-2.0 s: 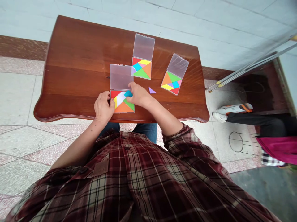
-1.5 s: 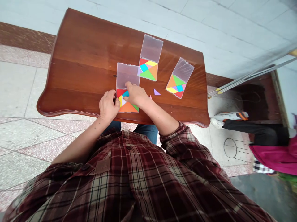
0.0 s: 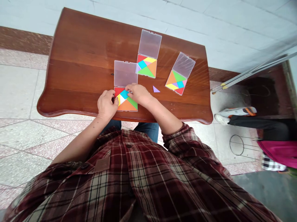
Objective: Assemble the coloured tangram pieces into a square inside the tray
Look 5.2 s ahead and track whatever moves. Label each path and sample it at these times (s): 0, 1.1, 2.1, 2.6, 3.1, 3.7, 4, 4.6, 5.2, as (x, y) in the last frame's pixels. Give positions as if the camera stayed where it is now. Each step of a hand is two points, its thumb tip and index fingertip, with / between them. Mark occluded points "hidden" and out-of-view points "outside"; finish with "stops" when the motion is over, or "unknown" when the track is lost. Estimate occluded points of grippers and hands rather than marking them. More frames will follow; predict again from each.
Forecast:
small pink triangle piece: hidden (147, 99) (156, 111) (154, 109) (153, 103) (146, 100) (135, 89) (130, 91) (130, 90)
right hand: (130, 94)/(125, 92) (147, 94)/(147, 94) (156, 97)/(153, 94) (153, 111)/(154, 110) (152, 104)/(151, 105) (150, 101)/(147, 100) (137, 89)/(137, 88) (136, 89)/(131, 88) (156, 86)/(153, 85)

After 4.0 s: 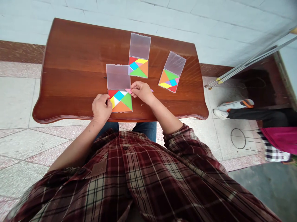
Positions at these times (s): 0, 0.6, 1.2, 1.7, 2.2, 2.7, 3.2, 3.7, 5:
small purple triangle piece: (152, 91) (152, 91) (148, 89) (150, 89) (128, 94) (117, 98) (115, 98) (116, 102) (122, 99)
right hand: (131, 91)/(131, 90) (130, 90)/(126, 90) (150, 86)/(147, 85) (149, 93)/(149, 92) (128, 95)/(126, 95) (118, 100)/(116, 101) (114, 101)/(116, 99) (112, 101)/(115, 97) (137, 103)/(133, 102)

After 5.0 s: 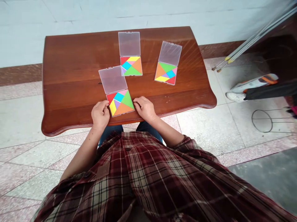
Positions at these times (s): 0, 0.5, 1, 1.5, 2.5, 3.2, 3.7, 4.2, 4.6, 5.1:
clear plastic tangram tray with hinged lid: (116, 91) (119, 90) (119, 88) (118, 89) (118, 89) (118, 89) (118, 90) (112, 91) stops
left hand: (105, 108)/(110, 104) (109, 108)/(111, 102) (102, 107)/(104, 105) (102, 107)/(103, 106) (107, 108)/(110, 106) (108, 108)/(111, 107) (110, 109)/(112, 103) (109, 113)/(110, 106) (105, 110)/(107, 106) (102, 101)/(102, 95)
right hand: (136, 103)/(132, 103) (136, 102)/(131, 97) (137, 102)/(133, 101) (139, 103)/(135, 102) (141, 102)/(139, 99) (140, 102)/(137, 100) (136, 103)/(131, 98) (131, 105)/(127, 99) (130, 106)/(125, 100) (135, 99)/(131, 95)

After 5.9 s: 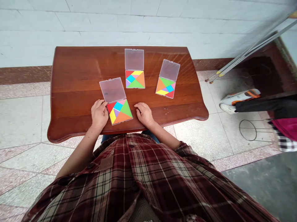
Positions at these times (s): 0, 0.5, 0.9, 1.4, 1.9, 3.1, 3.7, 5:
left hand: (105, 109)/(109, 104) (104, 108)/(108, 103) (105, 109)/(108, 103) (104, 109)/(108, 103) (104, 109)/(108, 104) (108, 109)/(110, 107) (114, 117)/(111, 113) (118, 120)/(115, 114)
right hand: (138, 110)/(133, 108) (137, 109)/(132, 107) (137, 109)/(132, 107) (137, 109)/(132, 107) (137, 108)/(132, 107) (139, 109)/(135, 107) (133, 112)/(128, 108) (128, 114)/(127, 105)

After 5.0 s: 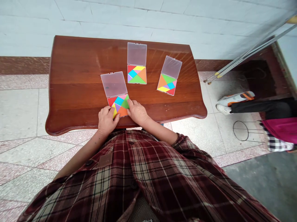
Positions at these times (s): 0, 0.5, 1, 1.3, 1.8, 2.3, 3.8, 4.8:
blue square tangram piece: (119, 101) (119, 101) (119, 101) (119, 101) (119, 101) (119, 101) (115, 100) (143, 96)
right hand: (128, 109)/(128, 101) (130, 108)/(128, 99) (132, 104)/(132, 95) (125, 108)/(127, 100) (126, 105)/(125, 101) (118, 104)/(115, 97) (119, 101)/(114, 97) (145, 97)/(144, 91)

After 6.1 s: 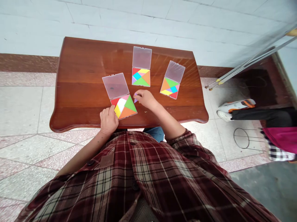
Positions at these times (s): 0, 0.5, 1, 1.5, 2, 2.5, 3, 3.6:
small purple triangle piece: (136, 99) (143, 105) (143, 105) (143, 105) (143, 105) (143, 105) hidden hidden
yellow parallelogram piece: (117, 111) (117, 111) (118, 111) (117, 110) (117, 110) (136, 99) (147, 98) (147, 98)
right hand: (134, 97)/(133, 100) (122, 106)/(120, 101) (118, 107)/(117, 104) (119, 106)/(116, 102) (118, 108)/(118, 103) (136, 97)/(137, 98) (134, 108)/(128, 102) (127, 113)/(122, 113)

